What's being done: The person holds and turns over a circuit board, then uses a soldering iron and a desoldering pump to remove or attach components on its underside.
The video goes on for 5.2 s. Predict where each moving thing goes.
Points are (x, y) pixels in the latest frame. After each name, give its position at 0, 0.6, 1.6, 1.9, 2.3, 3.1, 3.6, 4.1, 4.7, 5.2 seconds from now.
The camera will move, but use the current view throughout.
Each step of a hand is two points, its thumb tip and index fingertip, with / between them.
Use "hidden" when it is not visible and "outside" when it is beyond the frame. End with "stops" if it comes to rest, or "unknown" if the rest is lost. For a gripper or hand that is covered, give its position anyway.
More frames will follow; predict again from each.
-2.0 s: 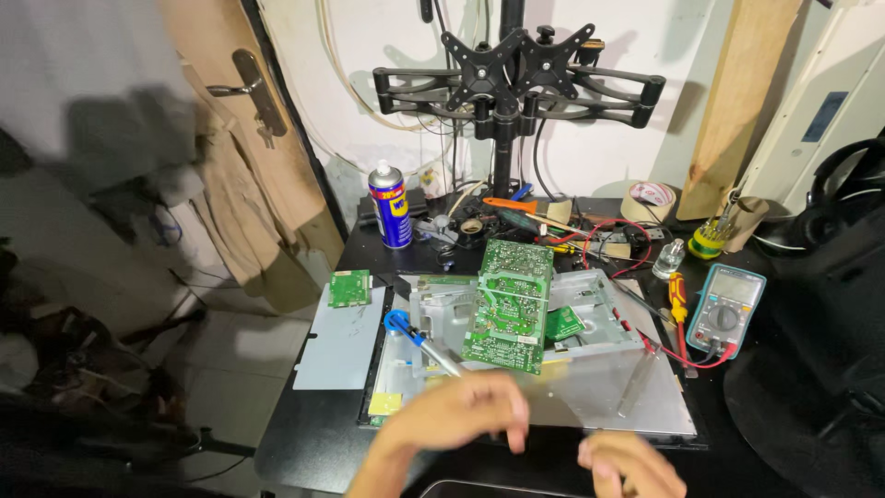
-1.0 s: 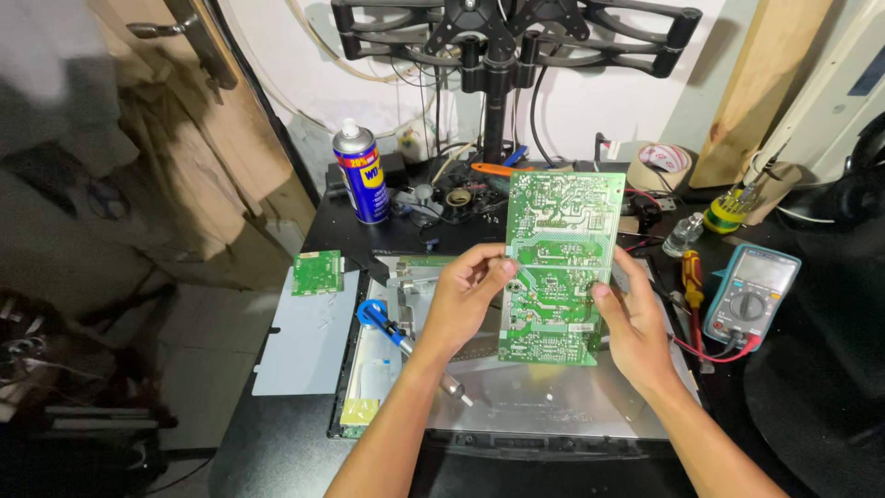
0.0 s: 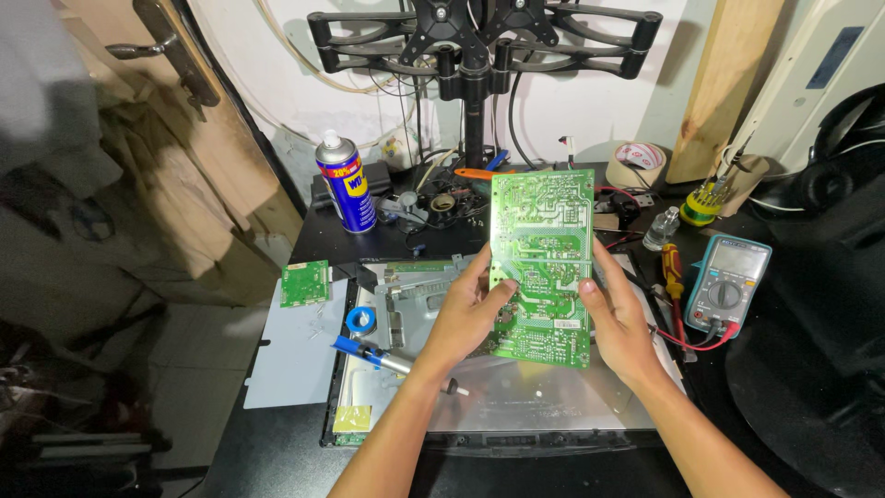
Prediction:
large green and yellow circuit board: (541, 267) (538, 280) (467, 281) (474, 284) (474, 283) (461, 268) (471, 262) (513, 259) (558, 317) (554, 322)
left hand: (511, 282)/(504, 234) (551, 307)/(496, 245) (398, 238)/(529, 229) (410, 246)/(491, 225) (402, 243)/(530, 230) (380, 250)/(501, 215) (479, 299)/(455, 208) (540, 299)/(483, 231) (506, 291)/(503, 273) (504, 301)/(494, 277)
right hand: (583, 283)/(591, 239) (579, 293)/(606, 242) (511, 194)/(512, 164) (517, 191)/(515, 165) (531, 181)/(522, 162) (524, 221)/(511, 157) (542, 191)/(523, 173) (556, 192)/(534, 218) (569, 256)/(573, 275) (568, 269)/(579, 270)

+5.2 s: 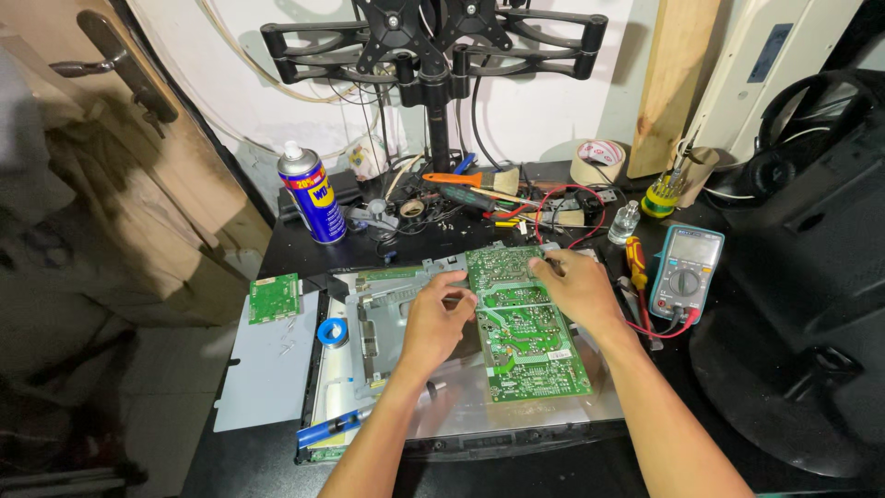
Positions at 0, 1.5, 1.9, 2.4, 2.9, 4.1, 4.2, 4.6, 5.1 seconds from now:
large green and yellow circuit board: (524, 320) (509, 339) (512, 345) (530, 362) (559, 409) (498, 440) stops
left hand: (473, 302)/(463, 279) (473, 299)/(468, 282) (476, 304)/(471, 297) (468, 380)/(477, 341) (502, 351)/(488, 307) (474, 355)/(420, 285) (445, 357)/(408, 305) (389, 442)/(379, 404) (396, 480)/(387, 446)
right hand: (534, 266)/(546, 267) (523, 273)/(529, 259) (532, 271)/(531, 266) (544, 271)/(538, 263) (566, 295)/(574, 278) (569, 301)/(576, 285) (562, 317)/(565, 310) (506, 315)/(508, 310) (411, 311)/(428, 295)

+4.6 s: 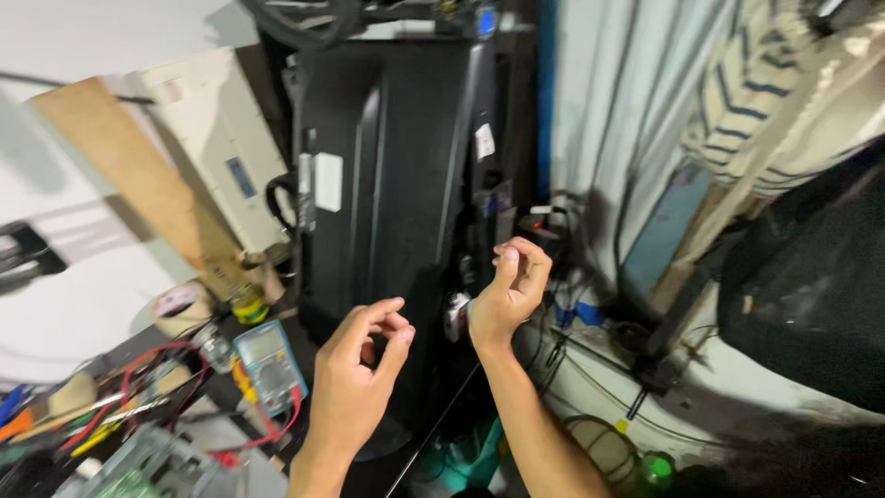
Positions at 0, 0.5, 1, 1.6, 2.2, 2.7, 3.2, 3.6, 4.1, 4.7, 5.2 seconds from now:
black and white soldering iron: hidden (444, 267) (486, 251) (595, 232) (605, 199) (616, 197) (619, 186) (602, 172) (599, 182) (574, 198) (595, 207)
blue solder wire spool: (355, 269) (355, 269) (355, 269) (355, 269) (355, 269) (355, 269) (359, 267) (362, 265) (359, 264) (516, 240) (490, 244)
left hand: (406, 332)/(399, 302) (409, 375)/(403, 351) (397, 354)/(394, 333) (465, 317)/(465, 300) (432, 278)/(436, 270) (421, 290)/(423, 284) (380, 247)/(388, 231) (358, 268)/(364, 252) (365, 279)/(356, 257) (518, 260)/(528, 226) (507, 246)/(511, 236)
right hand: (511, 250)/(513, 246) (427, 264)/(443, 251) (478, 239)/(475, 238) (656, 238)/(617, 229) (648, 194)/(614, 196) (654, 195)/(627, 193) (653, 191)/(630, 183) (633, 189)/(620, 180) (612, 199)/(616, 187) (537, 237)/(561, 216) (563, 232)/(585, 223)

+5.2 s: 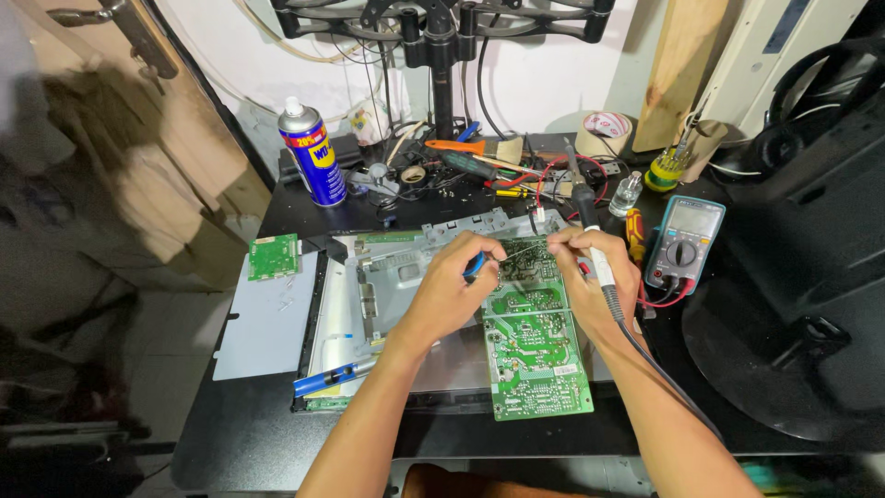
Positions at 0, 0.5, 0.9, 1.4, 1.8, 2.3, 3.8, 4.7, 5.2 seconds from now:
black and white soldering iron: (589, 221) (656, 242) (624, 242) (621, 254) (616, 262) (609, 262) (600, 266) (601, 267) (620, 237)
blue solder wire spool: (476, 266) (425, 316) (443, 319) (444, 303) (455, 299) (468, 293) (475, 291) (488, 293) (465, 287)
left hand: (495, 268)/(499, 256) (462, 268)/(464, 258) (455, 271)/(457, 262) (465, 273)/(468, 264) stops
right hand: (555, 249)/(579, 240) (667, 258)/(671, 233) (621, 247)/(632, 234) (647, 245)/(630, 247) (633, 250)/(622, 251) (626, 248)/(616, 253) (618, 253)/(612, 257) (618, 255)/(610, 259) (644, 221)/(634, 225)

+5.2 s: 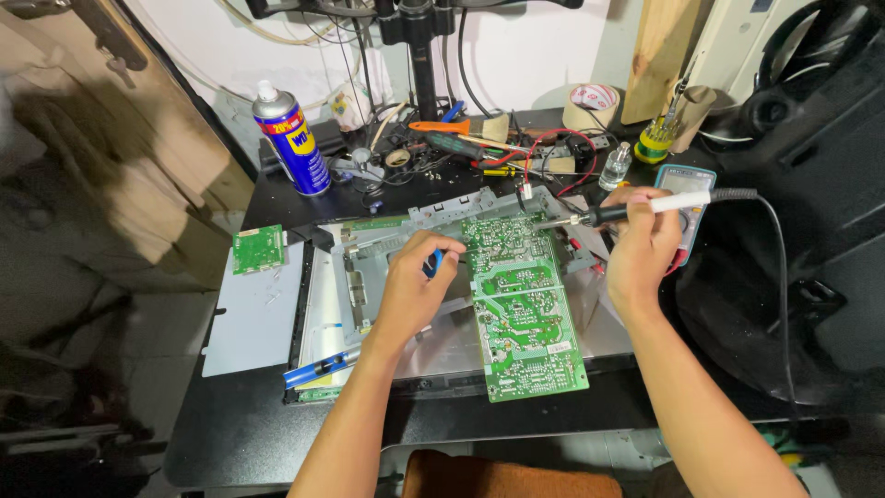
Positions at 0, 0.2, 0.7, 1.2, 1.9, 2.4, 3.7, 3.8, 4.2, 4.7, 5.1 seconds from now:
black and white soldering iron: (617, 212) (599, 191) (582, 200) (572, 205) (572, 203) (572, 204) (565, 193) stops
right hand: (641, 193)/(630, 198) (616, 172)/(607, 176) (596, 176)/(589, 179) (585, 177)/(580, 180) (588, 180)/(582, 180) (587, 178)/(582, 180) (577, 168)/(573, 167) (577, 166)/(570, 169) (571, 172)/(566, 173) stops

